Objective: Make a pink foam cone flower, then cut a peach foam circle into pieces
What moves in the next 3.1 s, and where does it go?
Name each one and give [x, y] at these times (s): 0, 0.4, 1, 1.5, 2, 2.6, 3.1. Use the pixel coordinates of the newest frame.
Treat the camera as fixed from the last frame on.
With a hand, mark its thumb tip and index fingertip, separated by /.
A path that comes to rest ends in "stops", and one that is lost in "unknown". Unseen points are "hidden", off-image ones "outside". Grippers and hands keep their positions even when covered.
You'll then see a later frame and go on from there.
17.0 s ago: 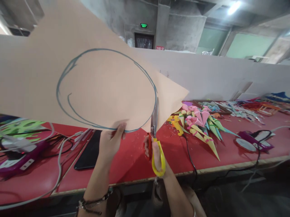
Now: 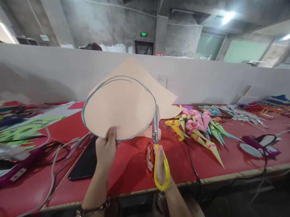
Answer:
peach foam sheet with drawn circle: [119, 108] [109, 107] [120, 116] [109, 108] [111, 107] [101, 105] [103, 107]
left hand: [115, 128]/[117, 142] [106, 126]/[111, 131] [129, 130]/[127, 129] [121, 129]/[126, 130] [121, 129]/[127, 131] [108, 127]/[115, 136] [111, 130]/[113, 142]

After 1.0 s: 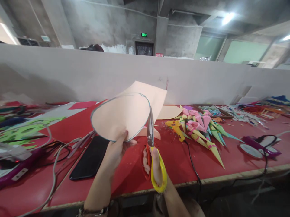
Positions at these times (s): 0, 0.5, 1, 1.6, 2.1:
peach foam sheet with drawn circle: [121, 116] [110, 109] [112, 108] [102, 106] [105, 107]
left hand: [130, 131]/[128, 130] [122, 129]/[127, 130] [122, 129]/[128, 131] [109, 127]/[117, 137] [112, 130]/[114, 143]

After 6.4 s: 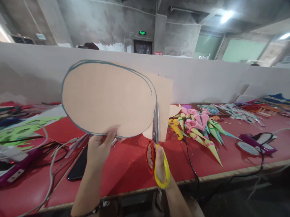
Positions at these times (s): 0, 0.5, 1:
peach foam sheet with drawn circle: [109, 99] [115, 111] [112, 108]
left hand: [116, 130]/[120, 133] [115, 128]/[117, 125] [107, 128]/[112, 126]
right hand: [156, 146]/[150, 155] [153, 147]/[149, 154] [156, 145]/[145, 151]

